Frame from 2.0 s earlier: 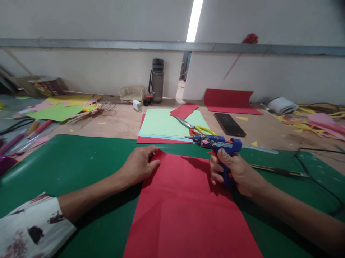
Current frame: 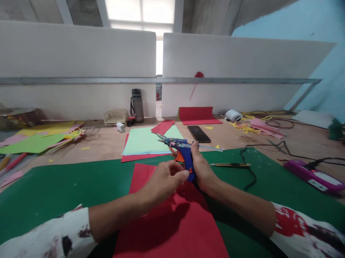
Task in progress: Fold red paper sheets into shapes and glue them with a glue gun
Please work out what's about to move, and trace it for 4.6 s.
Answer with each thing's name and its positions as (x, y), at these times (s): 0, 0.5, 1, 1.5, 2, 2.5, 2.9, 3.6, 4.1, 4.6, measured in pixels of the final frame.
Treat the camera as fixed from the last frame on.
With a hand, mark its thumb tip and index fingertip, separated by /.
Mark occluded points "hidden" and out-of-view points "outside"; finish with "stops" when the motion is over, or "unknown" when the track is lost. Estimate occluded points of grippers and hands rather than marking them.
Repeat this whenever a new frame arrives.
blue hot glue gun: (182, 149) (183, 147) (182, 145) (181, 145) (180, 145) (196, 141) (183, 156) (175, 158) (174, 161) (173, 161)
large creased red paper sheet: (168, 211) (168, 211) (168, 211) (168, 211) (168, 211) (168, 211) (166, 210) (166, 204) (162, 205) (161, 205)
left hand: (187, 172)/(186, 176) (197, 174)/(193, 174) (194, 174)/(193, 173) (193, 170)/(191, 167) (191, 170)/(188, 166) (151, 164)/(151, 161) (142, 169)/(138, 162) (133, 172)/(133, 161) stops
right hand: (195, 140)/(174, 153) (198, 142)/(176, 158) (192, 146)/(170, 160) (187, 152)/(172, 157) (186, 153)/(171, 157) (191, 151)/(189, 150) (180, 167)/(179, 170) (172, 168)/(183, 183) (170, 169)/(183, 183) (168, 171)/(175, 177)

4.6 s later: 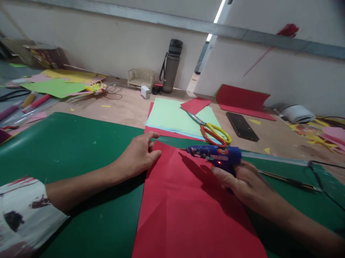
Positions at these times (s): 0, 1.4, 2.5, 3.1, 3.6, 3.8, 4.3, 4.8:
blue hot glue gun: (219, 156) (225, 152) (226, 149) (227, 149) stops
large creased red paper sheet: (191, 203) (193, 204) (197, 212) (201, 213) (197, 212) (196, 212) (199, 212) (197, 210)
left hand: (160, 151)/(160, 139) (164, 155)/(167, 148) (171, 154)/(167, 149) (183, 159)/(179, 159) (171, 172)/(178, 163) (169, 174)/(179, 167) (170, 173)/(186, 159) (177, 200)/(188, 168)
right hand: (210, 166)/(214, 175) (222, 159)/(216, 172) (222, 150)/(210, 150) (222, 151)/(212, 150) (223, 151)/(211, 149) stops

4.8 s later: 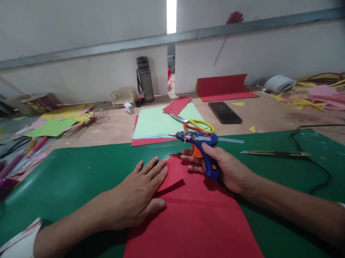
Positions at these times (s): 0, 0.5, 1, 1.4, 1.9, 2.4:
blue hot glue gun: (202, 140) (201, 140) (202, 140) (204, 140) (214, 144) (217, 148)
large creased red paper sheet: (189, 206) (188, 205) (186, 204) (185, 200) (199, 200) (199, 205)
left hand: (164, 201)/(171, 168) (171, 201)/(176, 166) (156, 171)/(158, 153) (162, 157)/(171, 155) (157, 150)/(167, 150) (197, 232)/(196, 193)
right hand: (198, 143)/(188, 143) (197, 145)/(187, 144) (199, 143)/(188, 151) (200, 142)/(192, 154) (207, 154)/(210, 169) (210, 158)/(211, 172)

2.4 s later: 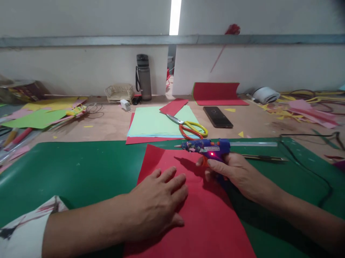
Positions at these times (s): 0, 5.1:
large creased red paper sheet: (191, 204) (180, 197)
left hand: (187, 229)/(188, 192) (180, 218)/(176, 198)

